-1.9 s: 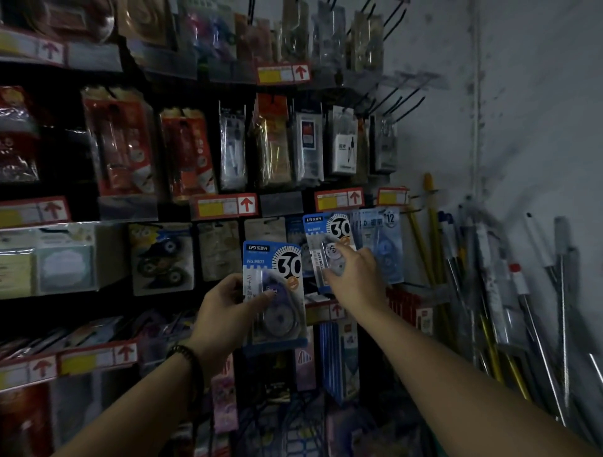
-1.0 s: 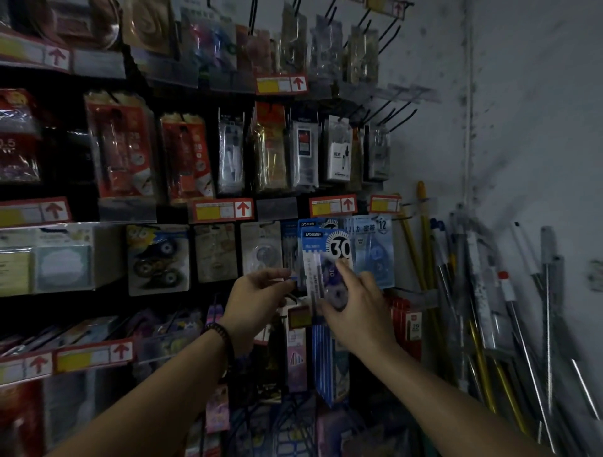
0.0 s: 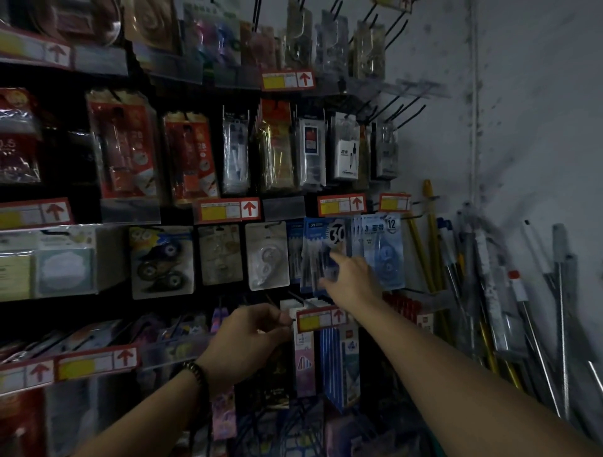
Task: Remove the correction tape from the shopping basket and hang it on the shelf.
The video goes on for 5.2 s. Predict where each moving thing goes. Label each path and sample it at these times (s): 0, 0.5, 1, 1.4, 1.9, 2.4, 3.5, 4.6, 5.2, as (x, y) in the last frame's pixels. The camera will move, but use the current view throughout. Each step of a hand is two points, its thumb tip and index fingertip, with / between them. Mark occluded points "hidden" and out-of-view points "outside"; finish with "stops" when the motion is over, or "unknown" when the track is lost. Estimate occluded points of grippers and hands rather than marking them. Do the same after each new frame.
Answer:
left hand: (287, 326)/(288, 328) (263, 456)/outside outside outside outside outside outside outside outside
right hand: (321, 276)/(332, 249) (322, 333)/(325, 317) outside outside outside outside outside outside outside

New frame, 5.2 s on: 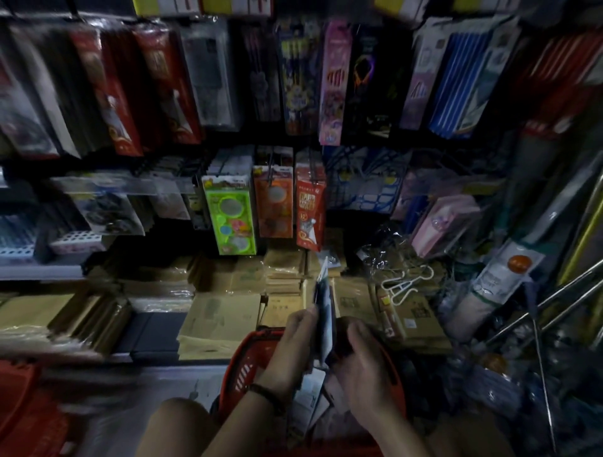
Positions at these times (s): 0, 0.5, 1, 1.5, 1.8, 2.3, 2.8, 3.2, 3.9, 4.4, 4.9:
blue correction tape pack marked 30: (318, 316) (299, 288) (371, 136) outside outside outside outside outside outside outside outside
blue correction tape pack marked 30: (327, 316) (333, 285) (427, 129) outside outside outside outside outside hidden hidden hidden
left hand: (318, 307)/(325, 318) (304, 270)/(327, 282) (371, 159)/(381, 149) outside outside outside outside outside outside outside (410, 61)/(402, 72)
right hand: (342, 322)/(333, 324) (329, 315)/(350, 278) (388, 190)/(421, 138) outside outside outside outside outside outside outside outside

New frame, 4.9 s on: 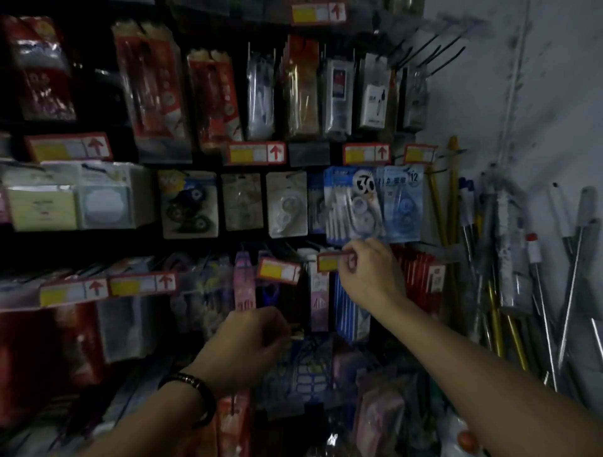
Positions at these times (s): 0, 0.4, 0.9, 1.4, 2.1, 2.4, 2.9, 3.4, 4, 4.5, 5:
left hand: (287, 333)/(284, 337) outside outside outside outside outside outside outside outside outside outside
right hand: (342, 257)/(345, 254) outside outside outside outside outside outside outside outside outside outside

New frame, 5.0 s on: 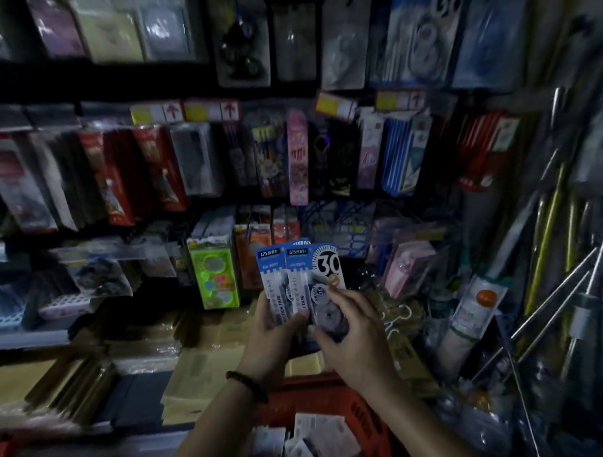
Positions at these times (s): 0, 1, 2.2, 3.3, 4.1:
blue correction tape pack marked 30: (275, 287) (364, 53) (369, 42) (407, 14) (441, 19)
blue correction tape pack marked 30: (316, 292) (450, 25) (442, 11) outside hidden
left hand: (307, 314)/(296, 291) (355, 81)/(346, 69) (358, 64)/(352, 52) (392, 55)/(388, 42) (366, 86)/(367, 76)
right hand: (311, 327)/(328, 287) (435, 67)/(458, 24) (430, 44)/(453, 7) (398, 64)/(416, 28) (424, 65)/(448, 25)

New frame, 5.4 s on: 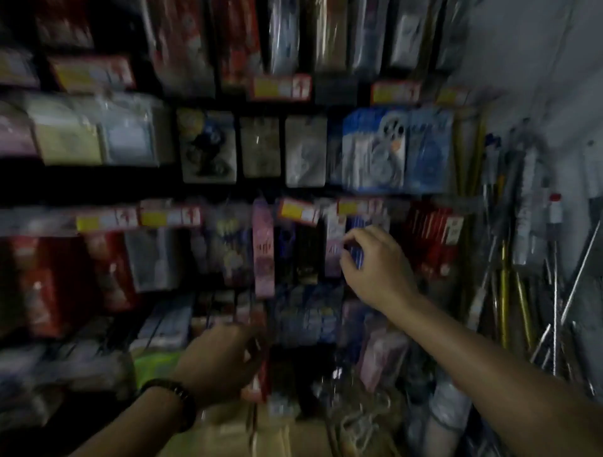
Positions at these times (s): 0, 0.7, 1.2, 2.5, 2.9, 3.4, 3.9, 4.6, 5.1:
blue correction tape pack marked 30: hidden hidden hidden outside outside outside outside (216, 456) (263, 322)
blue correction tape pack marked 30: hidden hidden hidden outside outside outside outside outside (335, 379)
left hand: (266, 350)/(265, 346) outside outside outside outside outside outside outside/(243, 455) (289, 349)/(282, 315)
right hand: (343, 249)/(345, 242) outside outside outside outside outside outside outside/(285, 436) (310, 370)/(336, 323)

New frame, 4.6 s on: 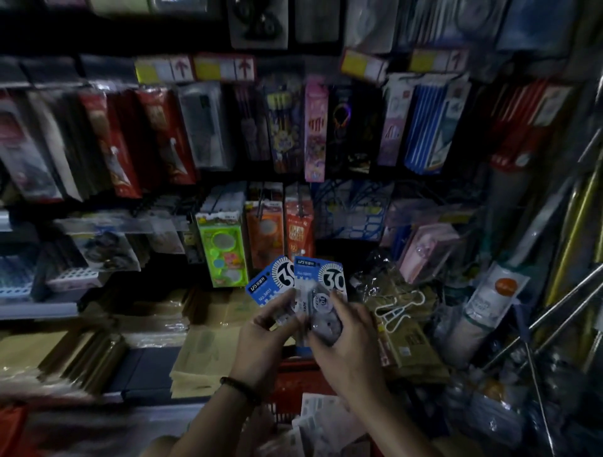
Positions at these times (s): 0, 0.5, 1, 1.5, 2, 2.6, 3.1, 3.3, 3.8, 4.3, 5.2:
blue correction tape pack marked 30: (275, 290) (322, 171) (379, 44) (399, 6) (403, 7) (409, 7) outside outside outside outside outside
blue correction tape pack marked 30: (320, 302) (428, 131) outside outside outside outside outside outside outside hidden hidden
left hand: (302, 316)/(297, 294) (347, 198)/(341, 166) (379, 47)/(373, 13) (395, 9)/outside (400, 6)/outside (408, 5)/outside outside outside (418, 16)/(420, 15) (387, 51)/(388, 52) (352, 101)/(351, 107)
right hand: (309, 328)/(334, 284) (365, 222)/(395, 184) (474, 53)/(505, 6) outside outside (459, 16)/outside outside (442, 5)/outside (470, 7)/outside outside (457, 21)/outside

